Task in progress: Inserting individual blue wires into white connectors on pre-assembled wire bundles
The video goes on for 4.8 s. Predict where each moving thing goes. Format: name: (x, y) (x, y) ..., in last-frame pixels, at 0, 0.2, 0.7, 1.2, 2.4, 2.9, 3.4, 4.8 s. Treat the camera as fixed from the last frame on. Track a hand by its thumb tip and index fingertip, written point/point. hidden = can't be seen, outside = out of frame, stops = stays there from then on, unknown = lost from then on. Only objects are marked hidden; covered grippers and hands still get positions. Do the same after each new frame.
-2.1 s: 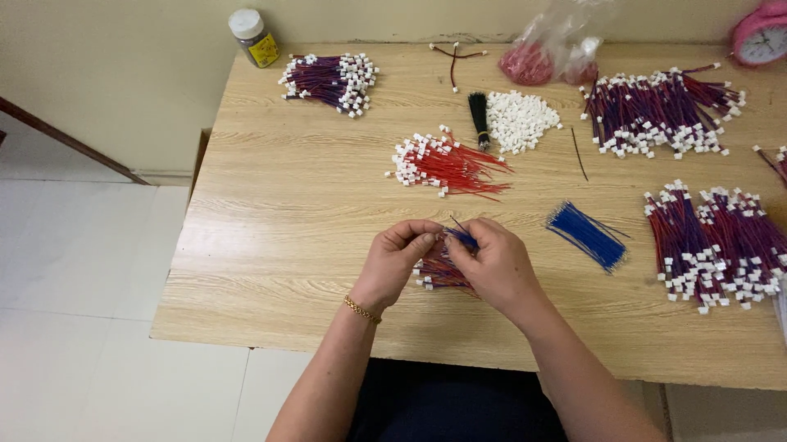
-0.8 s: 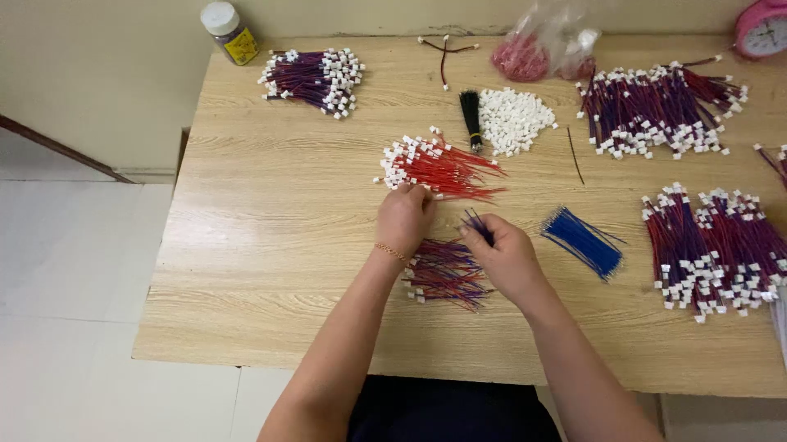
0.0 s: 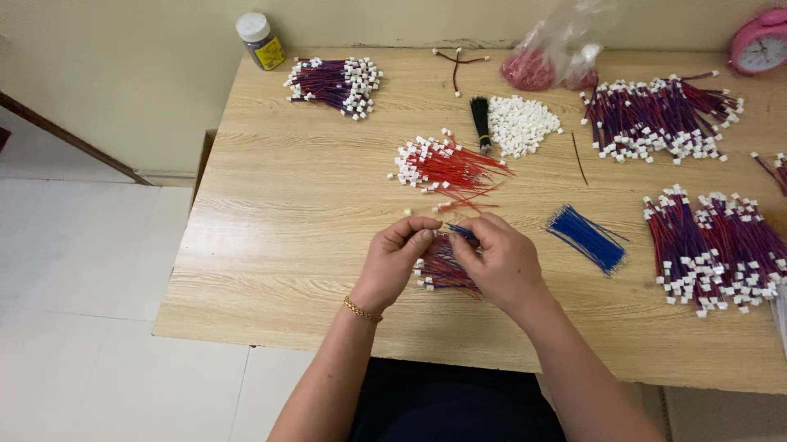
small bunch of blue wires: (464, 233) (463, 235) (463, 235) (463, 235) (450, 240) (510, 201) (488, 215) (461, 244)
red wire with white connector: (448, 205) (448, 205) (448, 205) (448, 205) (448, 205) (448, 205) (457, 208) (453, 247)
left hand: (431, 234)/(438, 225) (429, 235)/(437, 227) (428, 235)/(436, 228) (427, 233)/(435, 227) (431, 243)/(438, 237) (416, 235)/(416, 224) (423, 219)/(419, 220) (446, 247)/(447, 238)
right hand: (450, 236)/(456, 234) (448, 237)/(456, 236) (450, 237)/(456, 237) (448, 239)/(455, 238) (442, 247)/(446, 245) (500, 204)/(491, 210) (488, 218)/(483, 223) (459, 249)/(454, 244)

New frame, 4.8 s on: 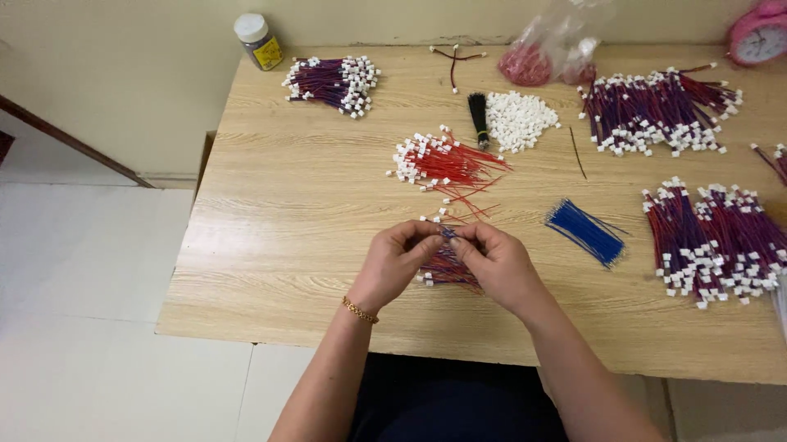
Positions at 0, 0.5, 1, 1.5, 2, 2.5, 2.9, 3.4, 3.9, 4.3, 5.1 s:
left hand: (443, 240)/(444, 231) (437, 237)/(443, 230) (428, 236)/(436, 229) (426, 235)/(437, 231) (427, 238)/(437, 231) (429, 240)/(439, 234) (429, 240)/(437, 232) (428, 239)/(434, 233) (430, 237)/(436, 232) (430, 238)/(435, 234) (437, 243)/(439, 238)

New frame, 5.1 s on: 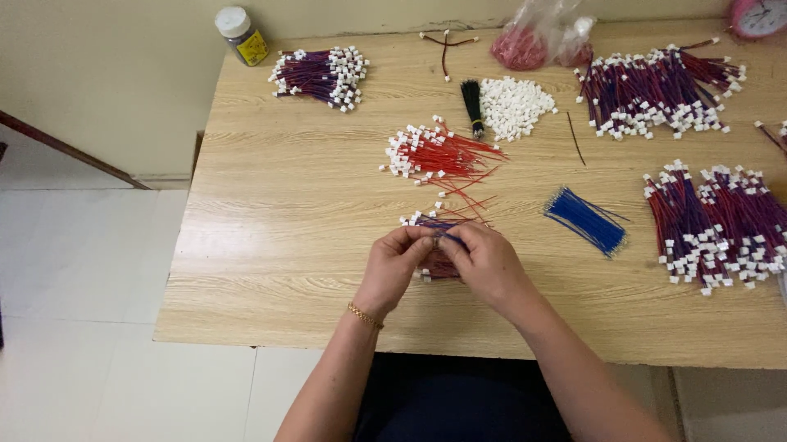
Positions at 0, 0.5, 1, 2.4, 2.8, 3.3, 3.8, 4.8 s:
small bunch of blue wires: (451, 238) (507, 193) (484, 203) (474, 237) (473, 233) (472, 232) (463, 236) (459, 237)
red wire with white connector: hidden (465, 202) (459, 208) (452, 229) (450, 227) (450, 226) (443, 234) (440, 235)
left hand: (432, 239)/(435, 234) (435, 208)/(435, 198) (439, 207)/(440, 202) (444, 235)/(446, 229) (436, 234)/(441, 227) (432, 235)/(441, 226) stops
right hand: (441, 237)/(441, 237) (500, 197)/(495, 199) (486, 203)/(478, 208) (456, 237)/(456, 231) (455, 234)/(457, 229) (453, 232)/(455, 226) (446, 238)/(451, 236) (444, 240)/(451, 238)

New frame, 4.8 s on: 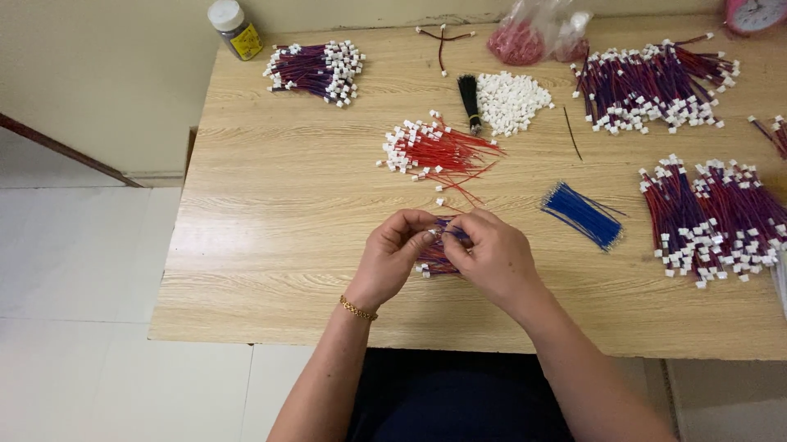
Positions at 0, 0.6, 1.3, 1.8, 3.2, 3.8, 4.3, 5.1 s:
small bunch of blue wires: (459, 233) (453, 230) (506, 185) (475, 210) (463, 229) (459, 230) hidden hidden
red wire with white connector: (460, 210) (460, 210) (460, 210) (454, 204) (439, 224) (439, 226) (439, 214) hidden
left hand: (434, 236)/(436, 218) (430, 234)/(432, 216) (432, 211)/(431, 201) (436, 206)/(435, 197) (429, 228)/(433, 218) (431, 231)/(434, 223) (416, 224)/(417, 216) (438, 178)/(435, 170)
right hand: (444, 237)/(451, 235) (438, 234)/(442, 231) (507, 186)/(502, 187) (468, 211)/(467, 208) (444, 228)/(446, 229) (442, 231)/(444, 231) (473, 202)/(470, 200) (475, 194)/(475, 189)

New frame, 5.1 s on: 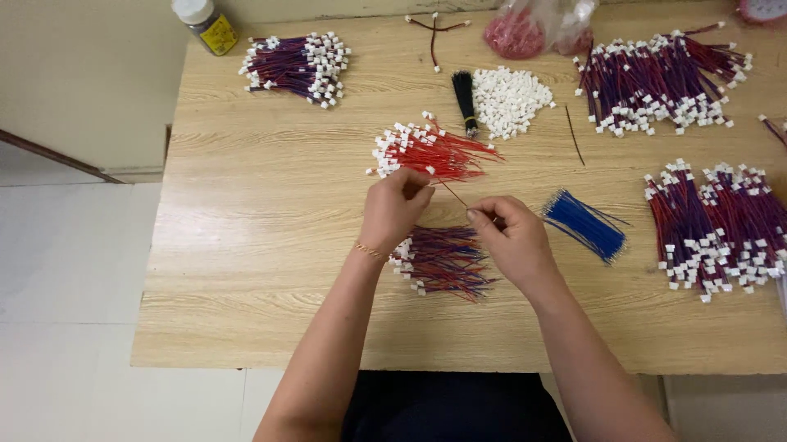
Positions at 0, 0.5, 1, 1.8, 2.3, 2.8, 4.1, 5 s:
small bunch of blue wires: hidden hidden hidden hidden hidden hidden (561, 208) (604, 188)
red wire with white connector: (455, 195) (435, 229) (435, 249) (434, 256) (434, 258) (425, 268) hidden hidden
red wire with white connector: hidden hidden hidden hidden hidden hidden (443, 222) (431, 206)
left hand: (432, 193)/(429, 183) (405, 221)/(408, 213) (420, 244)/(425, 232) (419, 250)/(425, 238) (423, 254)/(427, 242) (412, 263)/(417, 252) (418, 218)/(413, 217) (408, 211)/(408, 200)
right hand: (472, 214)/(472, 208) (445, 235)/(446, 230) (441, 254)/(445, 250) (440, 264)/(443, 258) (440, 262)/(444, 258) (432, 269)/(429, 265) (564, 219)/(577, 215) (603, 191)/(600, 187)

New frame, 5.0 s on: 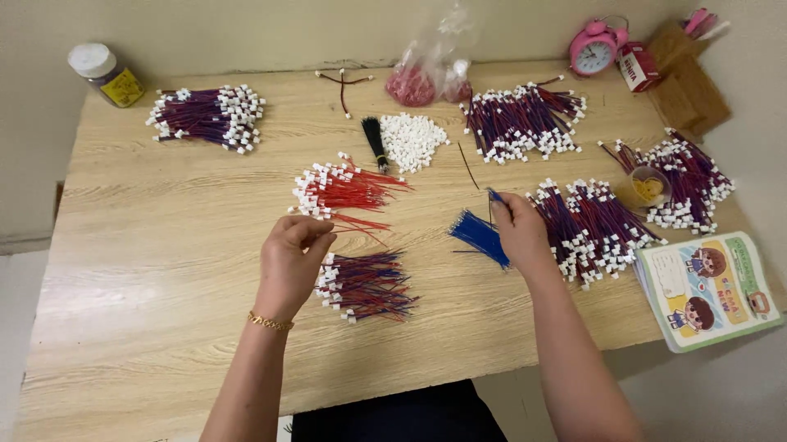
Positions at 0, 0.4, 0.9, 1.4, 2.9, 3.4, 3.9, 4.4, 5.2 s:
small bunch of blue wires: (496, 201) (518, 198) (441, 234) (395, 264) (388, 268) (378, 266) (478, 199) (449, 202) (379, 239)
red wire with white connector: (352, 230) (346, 231) (389, 257) (366, 268) (363, 268) (361, 268) (371, 257) hidden hidden
left hand: (331, 236)/(330, 226) (322, 243)/(324, 231) (360, 260)/(356, 246) (352, 270)/(352, 256) (353, 272)/(352, 255) (358, 272)/(355, 259) (344, 270)/(344, 259) (307, 235)/(306, 228) (313, 241)/(313, 232)
right hand: (495, 204)/(494, 201) (499, 198)/(501, 203) (423, 234)/(418, 238) (374, 267)/(371, 260) (375, 271)/(375, 271) (366, 270)/(368, 271) (465, 192)/(458, 191) (446, 203)/(438, 201) (379, 239)/(375, 243)

